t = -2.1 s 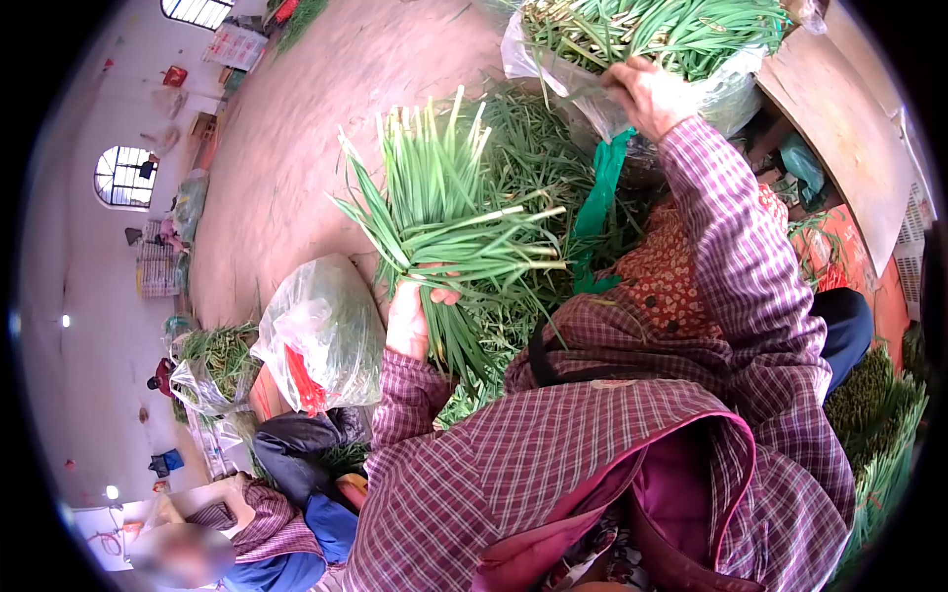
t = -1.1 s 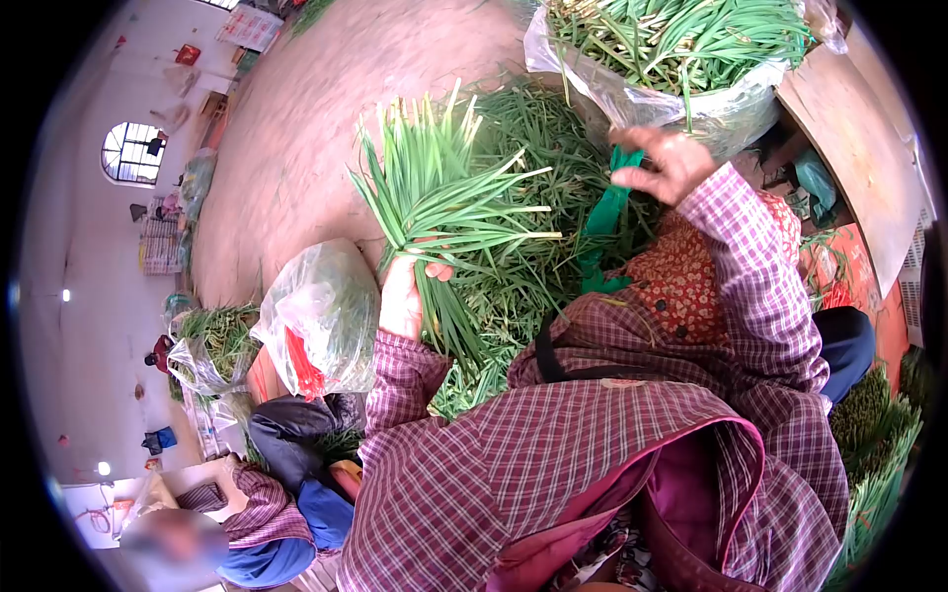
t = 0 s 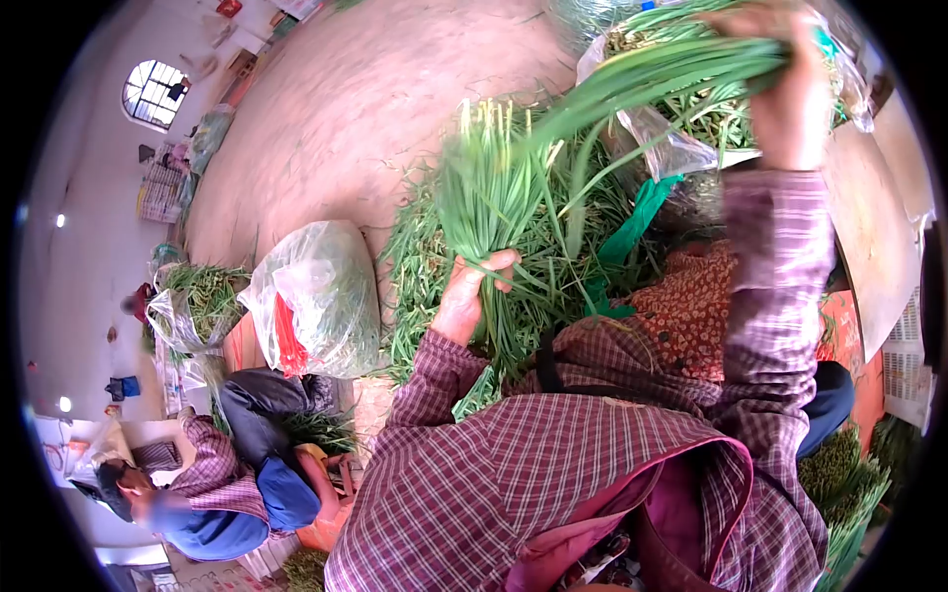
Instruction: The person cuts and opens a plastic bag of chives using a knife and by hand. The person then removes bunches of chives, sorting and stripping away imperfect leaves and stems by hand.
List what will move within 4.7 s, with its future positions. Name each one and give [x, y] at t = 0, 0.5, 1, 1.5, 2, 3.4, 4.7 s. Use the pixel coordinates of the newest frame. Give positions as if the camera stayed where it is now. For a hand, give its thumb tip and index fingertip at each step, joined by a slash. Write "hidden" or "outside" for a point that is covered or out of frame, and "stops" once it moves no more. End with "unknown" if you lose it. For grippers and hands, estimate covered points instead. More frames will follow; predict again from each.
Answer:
bunch of green chives: [492, 204] [496, 201] [505, 226] [474, 247] [512, 216] [617, 244] [623, 264]
left hand: [507, 255]/[507, 248] [509, 261]/[510, 253] [507, 293]/[501, 275] [485, 302]/[494, 311] [513, 277]/[530, 285] [557, 328]/[584, 272] [531, 216]/[522, 176]
right hand: [808, 29]/[761, 32] [584, 127]/[593, 122] [599, 106]/[617, 101] [574, 190]/[576, 154] [584, 150]/[570, 144] [646, 184]/[584, 161] [613, 198]/[587, 191]

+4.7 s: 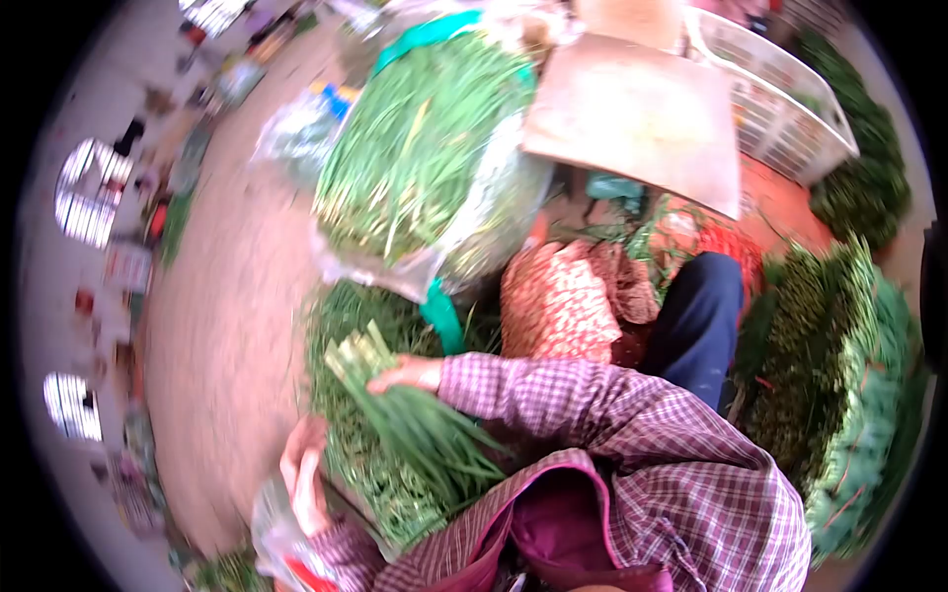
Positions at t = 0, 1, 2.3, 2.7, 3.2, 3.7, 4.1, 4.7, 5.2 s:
bunch of green chives: [418, 414] [425, 416] [332, 465] [361, 445] [370, 432] [389, 432] [358, 420] [348, 413] [366, 441]
left hand: [321, 455]/[312, 419] [401, 411]/[372, 382] [266, 420]/[272, 409] [306, 411]/[311, 379] [298, 403]/[302, 379] [372, 410]/[363, 367] [307, 389]/[297, 371] [257, 442]/[283, 360] [317, 424]/[311, 376]
right hand: [367, 388]/[359, 387] [387, 372]/[384, 347] [372, 290]/[376, 274] [315, 379]/[328, 372] [305, 362]/[311, 355] [292, 310]/[304, 310] [349, 407]/[324, 319] [352, 413]/[348, 421] [329, 388]/[328, 365]

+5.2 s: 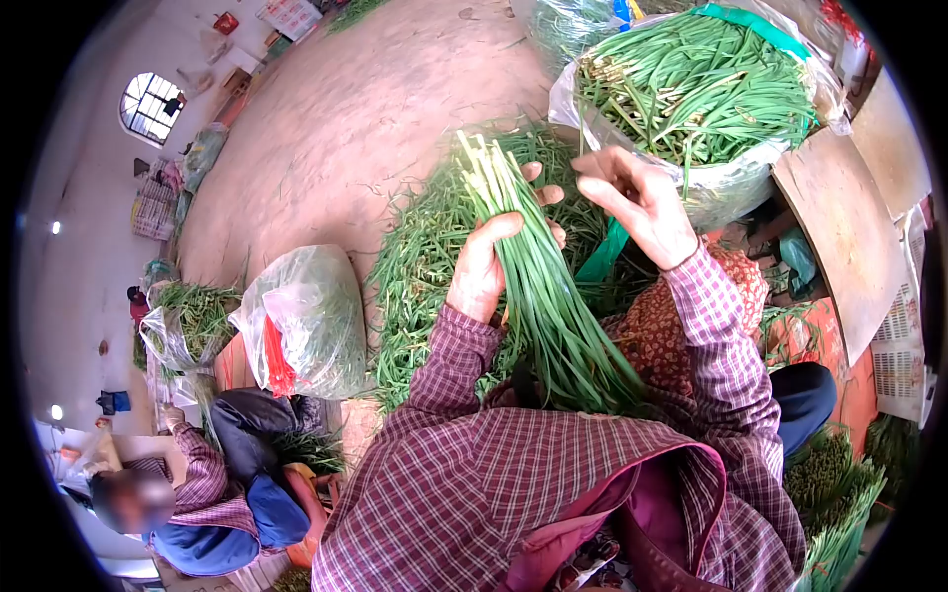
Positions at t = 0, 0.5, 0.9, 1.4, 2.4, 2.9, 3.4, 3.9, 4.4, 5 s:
bunch of green chives: [541, 274] [544, 280] [545, 283] [549, 286] [544, 291] [527, 296] [520, 295] [536, 288] [550, 292] [545, 293]
left hand: [513, 216]/[533, 171] [521, 229]/[547, 208] [529, 231]/[549, 203] [524, 231]/[553, 197] [537, 248]/[547, 222] [508, 262]/[526, 235] [498, 255]/[516, 239] [532, 247]/[534, 222] [542, 247]/[545, 229] [536, 239]/[549, 215]
right hand: [581, 192]/[580, 175] [552, 194]/[553, 185] [562, 177]/[563, 164] [577, 141]/[578, 126] [577, 158]/[581, 148] [567, 254]/[553, 237] [600, 239]/[609, 230] [540, 198]/[542, 195] [544, 159]/[528, 167] [652, 91]/[636, 103]

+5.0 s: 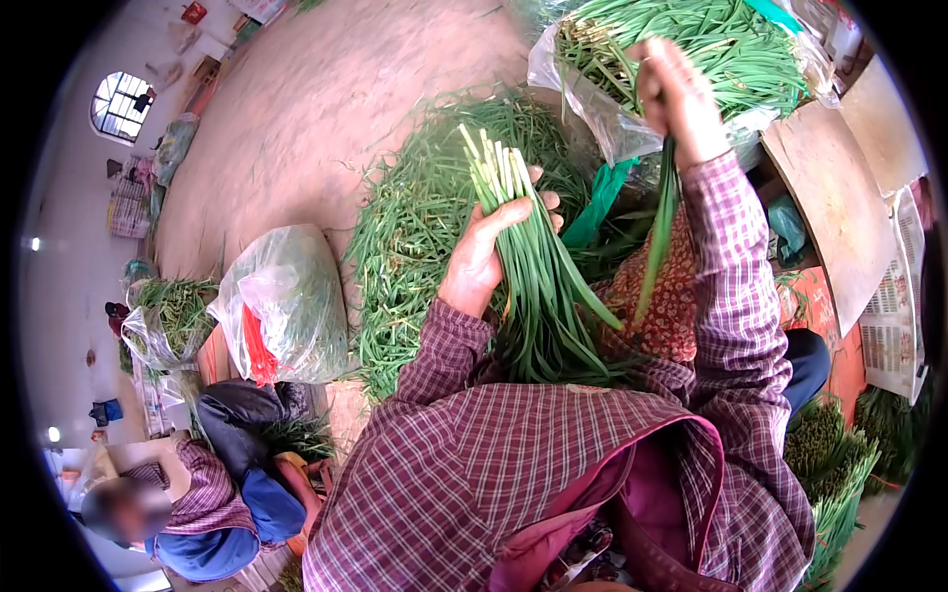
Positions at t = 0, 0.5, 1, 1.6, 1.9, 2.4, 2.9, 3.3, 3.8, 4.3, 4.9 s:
bunch of green chives: [533, 259] [541, 256] [516, 258] [552, 235] [558, 235] [571, 217] [572, 224] [600, 183] [574, 209] [581, 208] [547, 209]
left hand: [522, 202]/[533, 177] [523, 198]/[527, 182] [474, 172]/[490, 163] [523, 179]/[531, 162] [506, 173]/[509, 163] [530, 170]/[533, 159] [537, 175]/[536, 161] [439, 147]/[451, 141] [518, 152]/[519, 122] [511, 140]/[525, 125] [515, 150]/[517, 134]
right hand: [646, 47]/[627, 60] [545, 156]/[532, 150] [650, 82]/[639, 90] [520, 151]/[525, 146] [544, 137]/[543, 136] [540, 120]/[540, 108] [534, 120]/[533, 112] [658, 53]/[646, 44] [506, 129]/[508, 115] [528, 110]/[539, 100] [498, 120]/[526, 106]

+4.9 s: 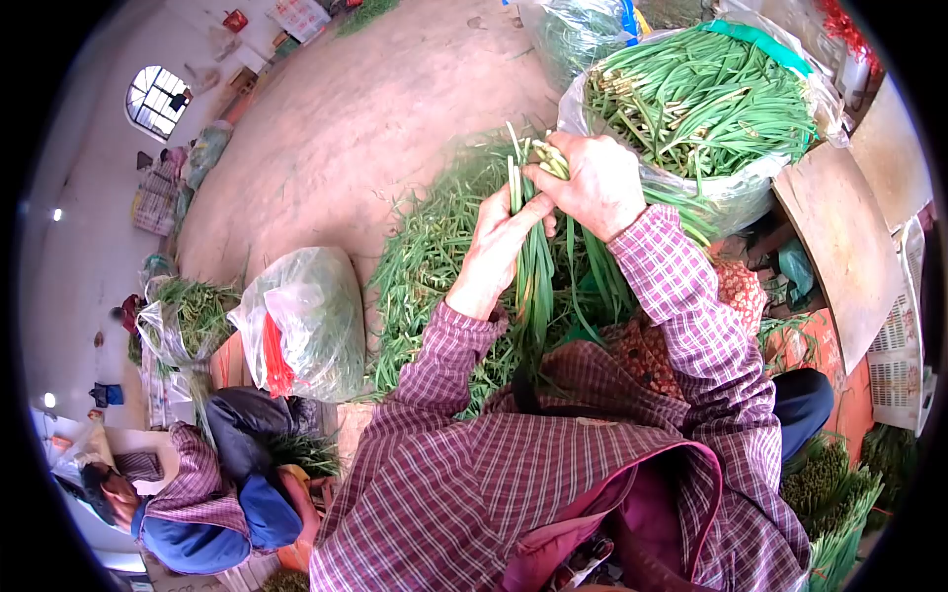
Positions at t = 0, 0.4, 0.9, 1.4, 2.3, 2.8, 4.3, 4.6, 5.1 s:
bunch of green chives: [570, 252] [618, 230] [569, 243] [641, 170] [591, 244] [647, 192] [622, 241] [624, 250] [620, 250]
left hand: [545, 197]/[547, 182] [505, 190]/[510, 176] [525, 186]/[520, 156] [490, 179]/[504, 165] [519, 178]/[531, 166] [488, 167]/[499, 153] [562, 169]/[573, 161] [571, 172]/[577, 159] [563, 171]/[567, 153]
right hand: [531, 169]/[556, 157] [585, 132]/[599, 127] [523, 164]/[522, 163] [619, 103]/[625, 94] [542, 152]/[548, 150] [650, 102]/[642, 84] [591, 140]/[593, 144] [579, 161]/[588, 154] [572, 166]/[581, 165]

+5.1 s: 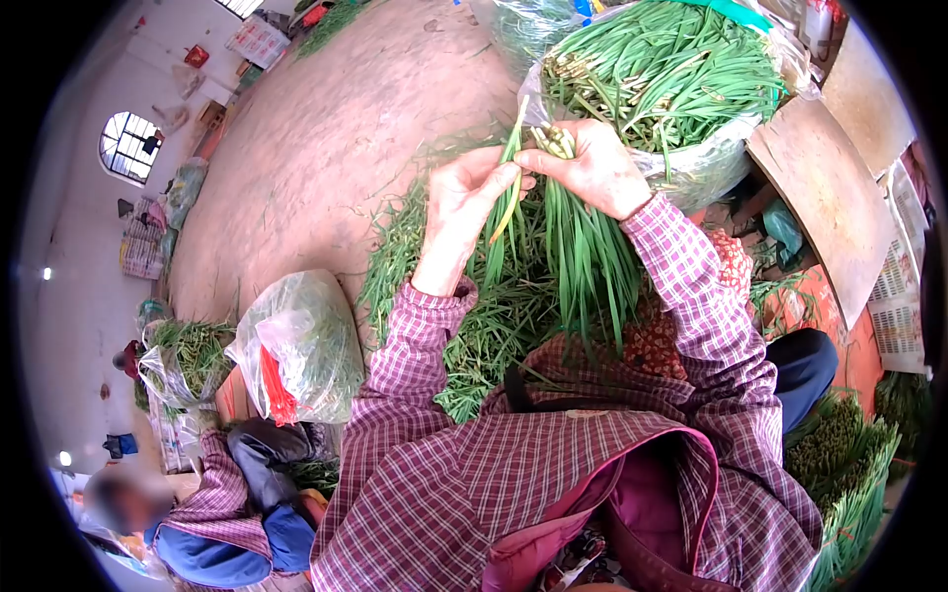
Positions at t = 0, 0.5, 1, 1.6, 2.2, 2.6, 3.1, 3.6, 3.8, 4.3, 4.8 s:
bunch of green chives: [587, 240] [610, 250] [570, 217] [559, 276] [558, 275] [542, 279] [530, 276] [532, 276] [532, 277] [543, 252] [590, 213]
left hand: [515, 168]/[519, 148] [471, 167]/[476, 159] [514, 171]/[525, 156] [561, 263]/[573, 230] [547, 255]/[561, 226] [554, 255]/[555, 213] [537, 251]/[547, 226] [534, 255]/[550, 221] [534, 253]/[550, 227] [545, 240]/[554, 226] [581, 179]/[578, 162]
right hand: [524, 161]/[535, 158] [553, 182]/[548, 189] [523, 125]/[526, 127] [515, 151]/[514, 154] [570, 229]/[579, 215] [606, 184]/[592, 197] [549, 218]/[549, 203] [571, 209]/[563, 215] [625, 190]/[602, 195] [576, 188]/[600, 123] [589, 258]/[615, 191]

